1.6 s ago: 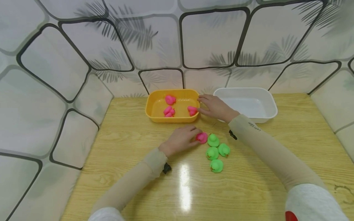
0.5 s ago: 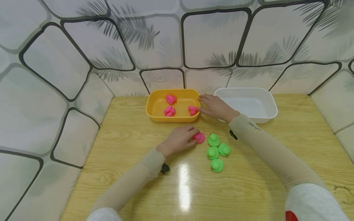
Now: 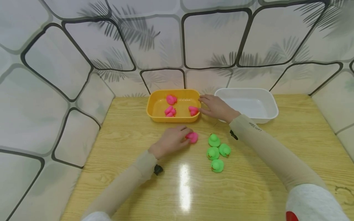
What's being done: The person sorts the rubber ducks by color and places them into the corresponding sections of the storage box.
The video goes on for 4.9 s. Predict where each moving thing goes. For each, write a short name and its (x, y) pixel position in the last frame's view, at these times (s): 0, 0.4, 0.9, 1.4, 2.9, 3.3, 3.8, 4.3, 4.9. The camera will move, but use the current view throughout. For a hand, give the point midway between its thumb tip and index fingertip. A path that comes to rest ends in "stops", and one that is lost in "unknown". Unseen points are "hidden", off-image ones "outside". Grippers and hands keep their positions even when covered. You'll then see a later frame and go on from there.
pink rubber duck: (192, 138) (187, 134) (182, 125) (180, 115) (186, 114) stops
left hand: (192, 137) (186, 133) (181, 124) (178, 115) (180, 110) (185, 111) (194, 112) (206, 109) (218, 106)

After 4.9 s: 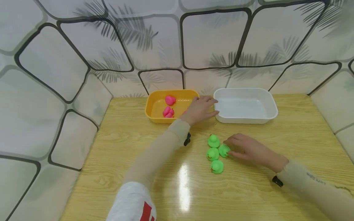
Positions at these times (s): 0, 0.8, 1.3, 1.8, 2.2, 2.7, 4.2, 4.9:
green rubber duck: (224, 150) (225, 151) (226, 151) (233, 147) (240, 135) (249, 117) (229, 107) (229, 107)
right hand: (226, 149) (226, 153) (227, 153) (234, 148) (240, 137) (251, 119) (255, 106) (248, 122)

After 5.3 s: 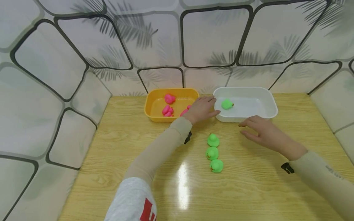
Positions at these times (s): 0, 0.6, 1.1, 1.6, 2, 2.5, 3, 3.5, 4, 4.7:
green rubber duck: (217, 166) (217, 166) (217, 166) (217, 166) (217, 166) (216, 167) (217, 169) (221, 169) (227, 166) (236, 145)
right hand: (240, 131) (231, 144) (223, 154) (219, 161) (217, 164) (215, 166) (215, 169) (218, 170) (225, 166) (233, 145)

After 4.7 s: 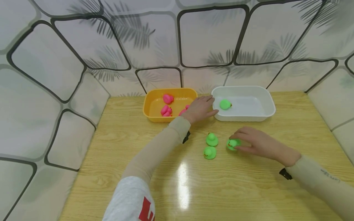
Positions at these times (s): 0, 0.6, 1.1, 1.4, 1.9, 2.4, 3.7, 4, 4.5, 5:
green rubber duck: (234, 144) (244, 121) (249, 105) (251, 104) (238, 114) stops
right hand: (232, 144) (244, 122) (248, 106) (251, 104) (249, 110) (243, 120) (223, 138) (219, 140) (213, 140) (210, 138)

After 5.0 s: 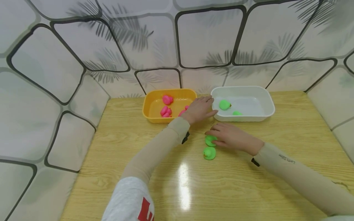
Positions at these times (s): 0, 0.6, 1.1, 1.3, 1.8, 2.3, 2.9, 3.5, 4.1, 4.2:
green rubber duck: (211, 141) (215, 141) (226, 139) (231, 134) (244, 113) (250, 100) (257, 103) stops
right hand: (209, 138) (215, 138) (226, 136) (231, 132) (245, 112) (251, 98) (249, 101) (246, 112) (230, 133) (228, 137)

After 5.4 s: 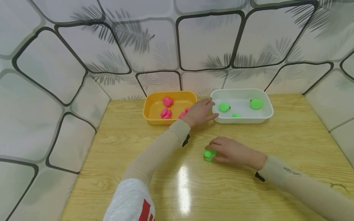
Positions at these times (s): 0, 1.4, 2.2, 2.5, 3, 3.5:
green rubber duck: (209, 155) (223, 152) (242, 133) (249, 118) (254, 104) (251, 114)
right hand: (209, 154) (220, 152) (241, 133) (248, 119) (253, 103) (253, 103)

